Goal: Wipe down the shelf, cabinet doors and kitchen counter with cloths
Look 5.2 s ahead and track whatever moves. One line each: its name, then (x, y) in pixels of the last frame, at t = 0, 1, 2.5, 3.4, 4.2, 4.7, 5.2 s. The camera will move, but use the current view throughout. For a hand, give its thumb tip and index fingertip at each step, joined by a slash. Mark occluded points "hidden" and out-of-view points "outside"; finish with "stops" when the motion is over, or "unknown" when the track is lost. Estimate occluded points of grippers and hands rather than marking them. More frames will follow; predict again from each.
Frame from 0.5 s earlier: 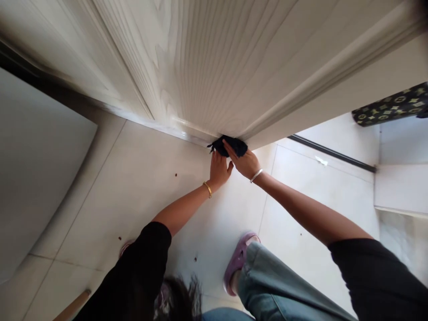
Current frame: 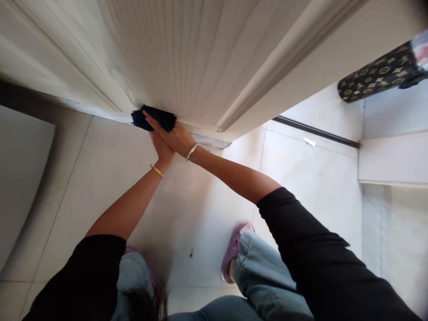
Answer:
dark blue cleaning cloth: (154, 119) (256, 117) (213, 141) (244, 144) (273, 125) (325, 90) hidden
right hand: (162, 131)/(147, 119) (240, 136)/(235, 119) (223, 154)/(215, 145) (239, 150)/(243, 141) unknown

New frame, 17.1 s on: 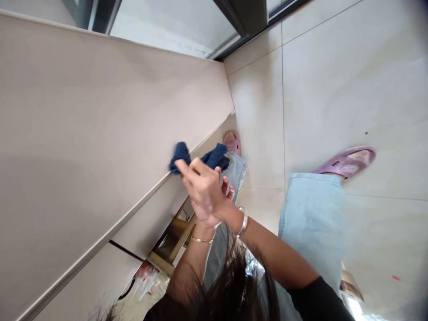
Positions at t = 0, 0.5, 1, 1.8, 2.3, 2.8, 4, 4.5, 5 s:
dark blue cleaning cloth: (197, 159) (217, 143) (178, 172) (226, 129) (226, 114) (228, 113) (207, 88) (223, 89) (191, 82)
left hand: (197, 179)/(213, 169) (207, 172)/(223, 163) (205, 177)/(206, 165) unknown
right hand: (188, 167)/(179, 151) (203, 149)/(195, 142) (169, 192)/(161, 178) (237, 113)/(231, 113) (229, 107)/(223, 98) (226, 111)/(219, 98) (204, 75)/(190, 54) (213, 76)/(203, 65) (193, 70)/(164, 50)

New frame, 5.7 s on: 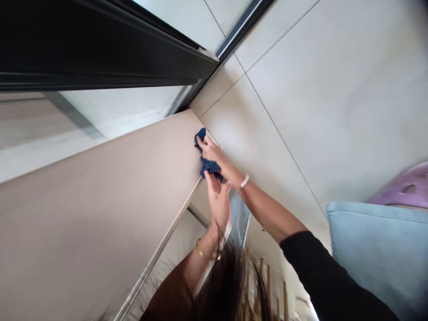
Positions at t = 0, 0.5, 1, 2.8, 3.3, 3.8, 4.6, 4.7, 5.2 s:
dark blue cleaning cloth: (206, 159) (211, 153) (288, 237) hidden hidden hidden hidden hidden hidden
left hand: (230, 180)/(204, 170) (228, 161)/(208, 153) (292, 284)/(274, 257) unknown
right hand: (200, 148)/(192, 137) (206, 147)/(208, 135) (299, 216)/(304, 196) unknown

